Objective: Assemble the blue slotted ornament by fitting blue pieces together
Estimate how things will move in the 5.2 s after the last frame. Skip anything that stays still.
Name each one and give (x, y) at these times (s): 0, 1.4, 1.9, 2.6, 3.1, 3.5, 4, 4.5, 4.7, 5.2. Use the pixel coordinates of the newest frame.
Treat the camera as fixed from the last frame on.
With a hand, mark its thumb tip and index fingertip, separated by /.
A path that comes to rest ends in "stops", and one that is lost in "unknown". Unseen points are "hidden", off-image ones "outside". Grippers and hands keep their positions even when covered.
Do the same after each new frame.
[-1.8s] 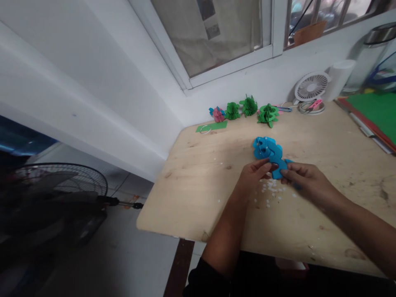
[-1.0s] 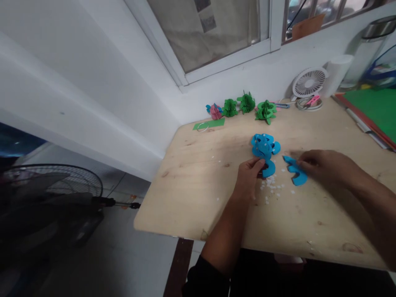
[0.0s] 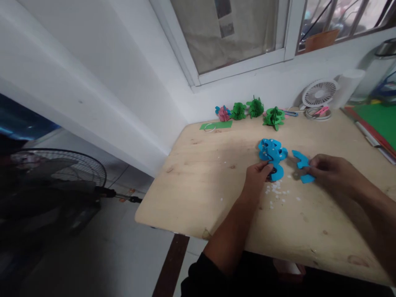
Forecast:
blue slotted paper ornament: (276, 166) (283, 164) stops
flat wavy blue paper piece: hidden hidden (245, 168) (261, 167) (262, 167) hidden hidden hidden hidden hidden
left hand: (276, 164)/(276, 165) (282, 167)/(286, 160) (281, 165)/(285, 160) (281, 165)/(285, 158) (282, 165)/(285, 158) (287, 166)/(287, 160) (289, 168)/(289, 162) (287, 168)/(289, 163) (288, 168)/(289, 163) (285, 168)/(285, 161)

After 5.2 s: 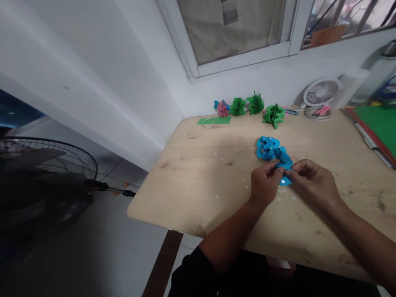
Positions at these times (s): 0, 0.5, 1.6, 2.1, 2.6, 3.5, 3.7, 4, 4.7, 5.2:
blue slotted paper ornament: (284, 165) (282, 169) (284, 173) (290, 179) (291, 181) (292, 184) (292, 185) (292, 186) (287, 179) (282, 170)
left hand: (283, 168)/(283, 160) (284, 168)/(284, 165) (287, 171)/(285, 172) (295, 179)/(292, 180) (294, 182)/(293, 183) (288, 186)/(294, 186) (288, 186)/(293, 187) (287, 188)/(292, 189) (286, 180)/(289, 178) (283, 169)/(283, 166)
right hand: (281, 172)/(292, 173) (282, 172)/(288, 173) (288, 172)/(290, 172) (286, 169)/(286, 162) (291, 169)/(289, 162) (303, 168)/(284, 158) (297, 165)/(285, 159) (292, 164)/(285, 164) (303, 156)/(288, 159) (283, 172)/(284, 175)

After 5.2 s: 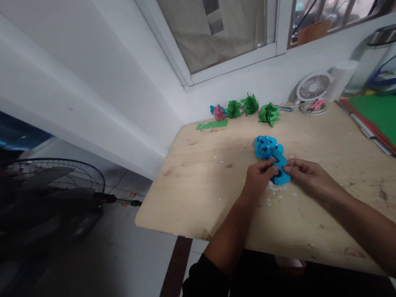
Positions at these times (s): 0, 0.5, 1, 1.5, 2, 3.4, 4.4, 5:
blue slotted paper ornament: (280, 167) (288, 160) (290, 160) (289, 159) (290, 158) (288, 160) stops
left hand: (280, 167)/(281, 163) (285, 170)/(280, 154) (296, 180)/(292, 167) (296, 179)/(293, 167) (296, 179)/(293, 167) (299, 179)/(294, 168) (299, 179)/(290, 170) (301, 180)/(290, 169)
right hand: (279, 169)/(282, 172) (289, 160)/(290, 165) (295, 159)/(294, 164) stops

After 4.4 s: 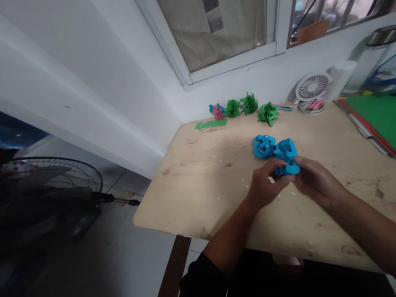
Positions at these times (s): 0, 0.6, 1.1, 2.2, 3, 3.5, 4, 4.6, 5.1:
blue slotted paper ornament: (287, 158) (285, 160) (287, 162) (278, 160) (279, 158) (279, 159) (280, 159) (283, 156) (285, 153)
left hand: (297, 178)/(288, 169) (299, 179)/(289, 168) (298, 183)/(290, 173) (288, 171)/(281, 164) (285, 175)/(282, 161) (287, 176)/(278, 170) (288, 177)/(279, 166) (282, 171)/(282, 161) (282, 171)/(283, 159)
right hand: (292, 157)/(290, 163) (290, 159)/(286, 163) (291, 161)/(284, 168) (293, 164)/(289, 165) (285, 174)/(282, 168) (283, 175)/(279, 168) (284, 173)/(282, 170) (289, 171)/(285, 166) (288, 170)/(285, 163)

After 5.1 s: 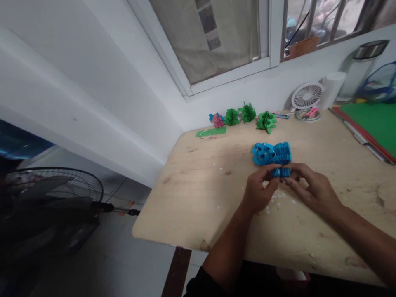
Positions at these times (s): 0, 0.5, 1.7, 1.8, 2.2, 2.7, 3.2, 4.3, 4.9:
blue slotted paper ornament: (282, 161) (281, 161) (283, 157) (284, 158) (287, 158) (288, 159) (288, 160) (295, 163) (297, 163)
left hand: (281, 179)/(281, 167) (280, 177)/(279, 166) (276, 178)/(275, 168) (277, 179)/(277, 168) (283, 180)/(281, 170) (280, 180)/(281, 170) (278, 178)/(274, 171) (274, 175)/(280, 175) (277, 175)/(281, 175)
right hand: (287, 178)/(283, 171) (288, 176)/(282, 168) (296, 164)/(286, 175) (291, 168)/(286, 176) (285, 173)/(283, 171) (286, 174)/(284, 172) (283, 175)/(288, 180) (282, 180)/(286, 176) (282, 182)/(287, 179)

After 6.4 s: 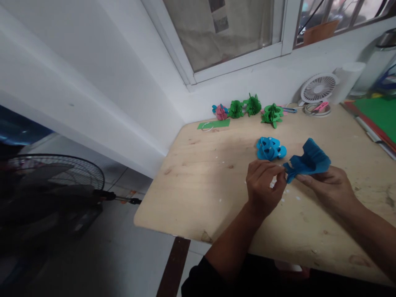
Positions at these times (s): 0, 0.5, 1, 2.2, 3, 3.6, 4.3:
blue slotted paper ornament: (308, 161) (310, 162) (309, 161) (309, 154) (309, 148) (293, 155) (291, 154)
left hand: (282, 170)/(287, 172) (285, 171)/(285, 173) (285, 170)/(287, 172) (279, 174)/(284, 177) (290, 177)/(284, 166) (295, 180)/(292, 168) (296, 180)/(293, 169)
right hand: (290, 180)/(294, 171) (292, 177)/(297, 172) (290, 177)/(294, 169) (291, 177)/(298, 172) (303, 162)/(307, 173) (295, 168)/(293, 174) (298, 164)/(291, 170)

